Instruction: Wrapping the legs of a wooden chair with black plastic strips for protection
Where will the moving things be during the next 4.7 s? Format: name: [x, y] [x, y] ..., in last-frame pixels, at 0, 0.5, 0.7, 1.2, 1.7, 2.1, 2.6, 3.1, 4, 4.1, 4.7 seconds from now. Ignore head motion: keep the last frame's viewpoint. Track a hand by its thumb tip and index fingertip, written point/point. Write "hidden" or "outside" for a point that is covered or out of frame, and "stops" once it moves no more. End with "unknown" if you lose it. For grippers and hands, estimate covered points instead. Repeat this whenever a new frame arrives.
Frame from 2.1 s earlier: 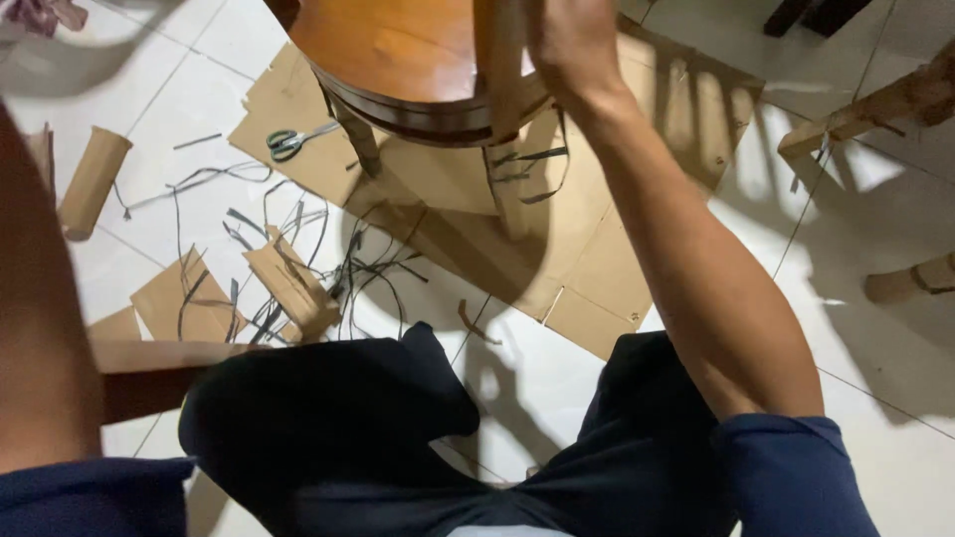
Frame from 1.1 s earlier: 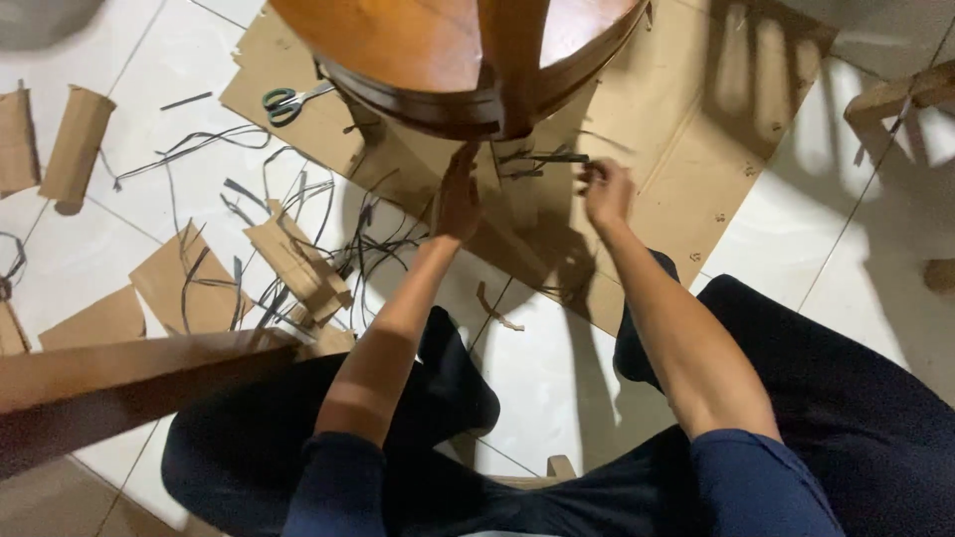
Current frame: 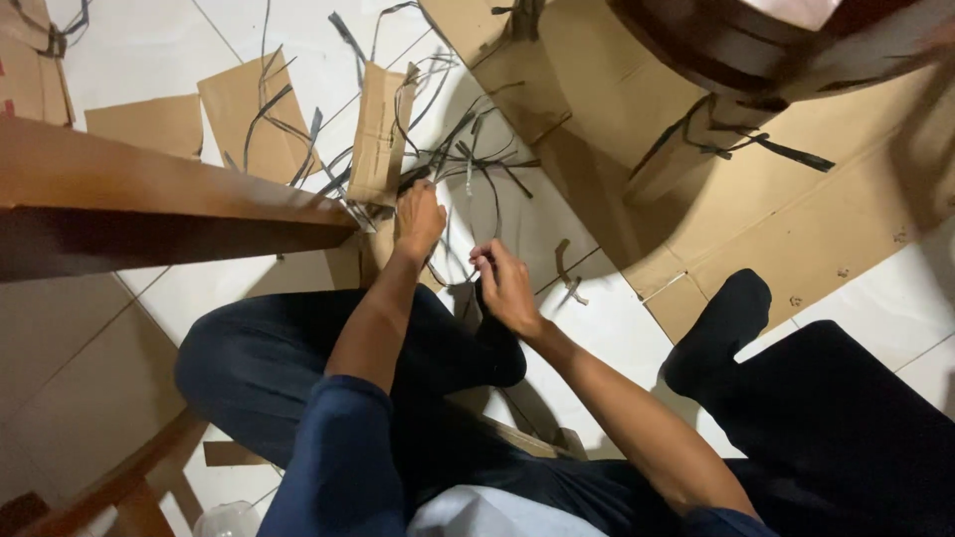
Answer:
black plastic strip: hidden hidden hidden [351, 182] [482, 213] [591, 265] [589, 268] [590, 266] [585, 254] [594, 258] [641, 311]
folded cardboard piece: [380, 134] [376, 128] [365, 116] [365, 159] stops
left hand: [441, 208]/[435, 192] [406, 168]/[395, 157] [387, 147]/[373, 132] [327, 174]/[335, 173] [464, 206]/[461, 192] [586, 285]/[583, 272] [560, 238]/[551, 244] [546, 232]/[535, 240] [518, 235]/[510, 226] [517, 233]/[508, 225] [338, 176]/[334, 178]
right hand: [482, 258]/[473, 256] [500, 236]/[489, 227] [585, 459]/[605, 449] [661, 417]/[605, 361] [632, 326]/[638, 308] [601, 315]/[594, 324] [621, 310]/[638, 329] [628, 310]/[647, 324] [651, 301]/[671, 314] [653, 300]/[673, 315] [665, 318]/[679, 315]

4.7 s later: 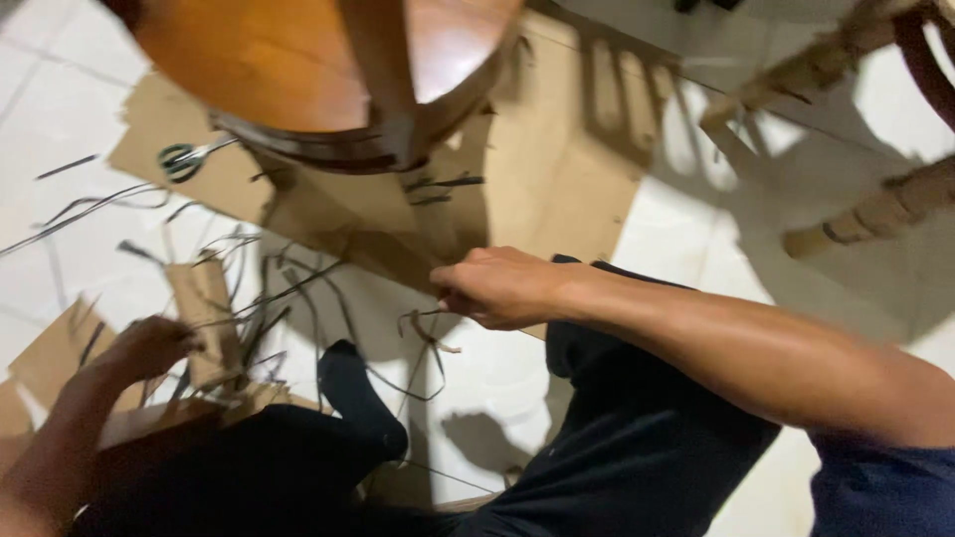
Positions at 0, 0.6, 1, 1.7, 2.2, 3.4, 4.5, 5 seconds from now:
black plastic strip: [433, 312] [439, 318] [433, 332] [390, 272] [410, 293] [530, 183] [444, 203] [437, 192]
left hand: [196, 343]/[194, 347] [365, 337]/[356, 279] [424, 336]/[417, 332] [355, 278]/[359, 278] [387, 305]/[395, 305] [385, 228]/[374, 235] [427, 210]/[424, 193] [412, 216]/[416, 220]
right hand: [451, 307]/[463, 300] [467, 313]/[470, 309] [466, 317]/[464, 311] [474, 285]/[467, 277] [438, 320]/[422, 255] [551, 181]/[557, 176] [466, 198]/[465, 200] [458, 192]/[455, 190]

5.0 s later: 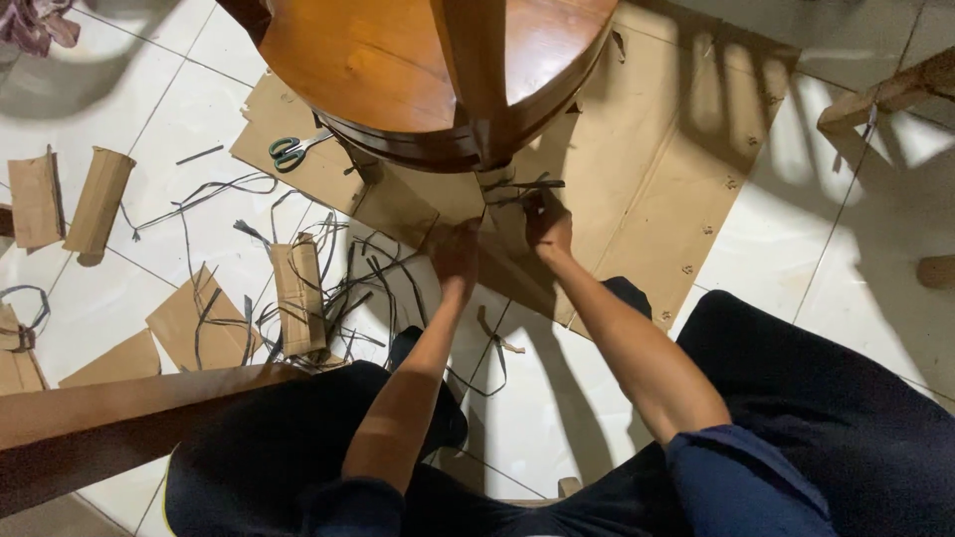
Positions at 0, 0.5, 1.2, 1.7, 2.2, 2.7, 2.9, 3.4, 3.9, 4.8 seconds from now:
black plastic strip: [504, 203] [506, 267] [507, 266] [506, 235] [512, 235] [511, 222] stops
left hand: [477, 229]/[481, 231] [507, 279]/[508, 269] [506, 223]/[508, 235] [495, 218]/[498, 230] [493, 215]/[489, 244] [492, 231]/[488, 244] [492, 232]/[497, 230] [495, 235]/[497, 234] [502, 249]/[501, 243] [501, 234]/[500, 233]
right hand: [527, 202]/[525, 200] [507, 254]/[503, 263] [512, 252]/[506, 265] [512, 258]/[513, 266] [531, 253]/[537, 243] [534, 248]/[527, 238] [530, 254]/[551, 218] [516, 246]/[517, 239] [519, 246]/[528, 237] [520, 226]/[536, 221]

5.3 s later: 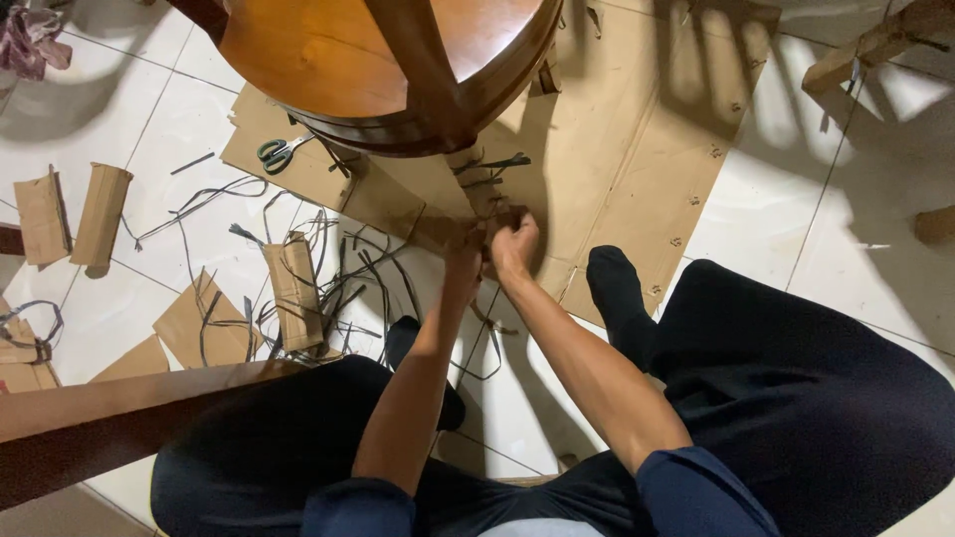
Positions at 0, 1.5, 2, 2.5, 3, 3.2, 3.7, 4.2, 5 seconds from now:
right hand: [510, 229]/[509, 219] [525, 223]/[519, 229] [523, 238]/[521, 230] [515, 234]/[515, 227] [521, 233]/[527, 226] [504, 244]/[511, 235] [529, 219]/[519, 219] [495, 247]/[505, 235] [533, 223]/[522, 220]

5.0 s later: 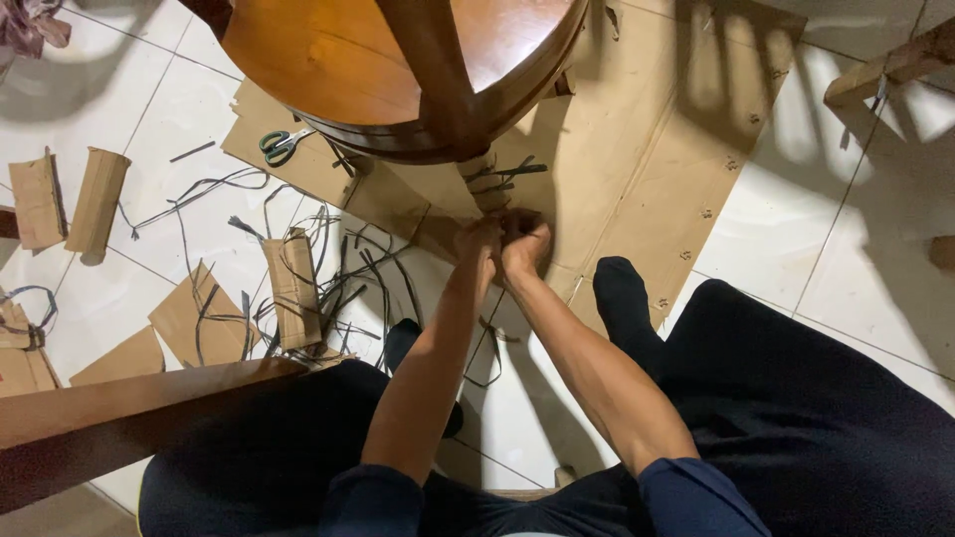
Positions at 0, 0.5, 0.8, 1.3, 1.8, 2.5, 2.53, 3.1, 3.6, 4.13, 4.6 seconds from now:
black plastic strip: [503, 213] [508, 208] [507, 209] [500, 219] [499, 232] [514, 219] stops
left hand: [496, 227]/[495, 229] [481, 213]/[471, 213] [497, 216]/[465, 209] [487, 223]/[479, 228] [435, 235]/[441, 236] [388, 356]/[381, 349] [387, 359]/[379, 352] [402, 355]/[397, 347] [374, 319]/[368, 316] [374, 317]/[369, 308] [281, 322]/[264, 324]
right hand: [538, 223]/[527, 220] [527, 224]/[518, 223] [521, 217]/[519, 219] [517, 223]/[512, 219] [540, 225]/[538, 218] [535, 302]/[544, 295] [535, 303]/[544, 297] [533, 307]/[546, 307] [503, 348]/[518, 321] [513, 343]/[515, 324] [500, 348]/[505, 325]

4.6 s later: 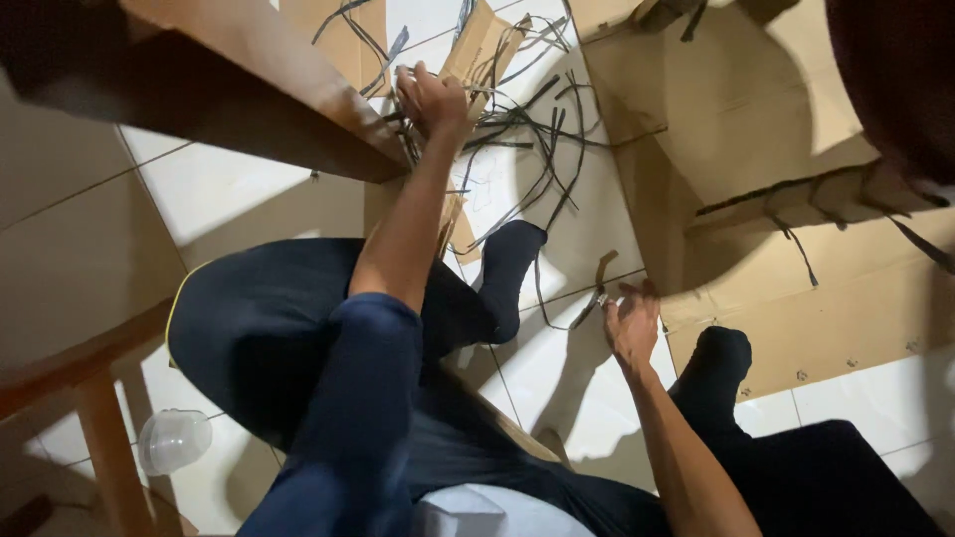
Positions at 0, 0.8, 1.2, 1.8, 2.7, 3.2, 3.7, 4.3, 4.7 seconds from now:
thin black plastic strip: [406, 87] outside [625, 46] [526, 236] [545, 223] stops
black plastic strip: hidden hidden hidden hidden [516, 126] [516, 126] [523, 123] [544, 110] [554, 121]
left hand: [442, 82]/[423, 65] [474, 12]/outside outside [538, 73]/[529, 68] [501, 185]/[487, 164] [504, 195]/[494, 170] [519, 152]/[512, 136] [538, 45]/[540, 32] [544, 45]/[552, 32]
right hand: [608, 303]/[622, 288] [599, 306]/[619, 282] [641, 214]/[720, 160] [585, 277]/[584, 268] [601, 312]/[602, 311] [604, 317]/[604, 315] [615, 313]/[611, 312] [622, 314]/[618, 311] [622, 318]/[616, 312]

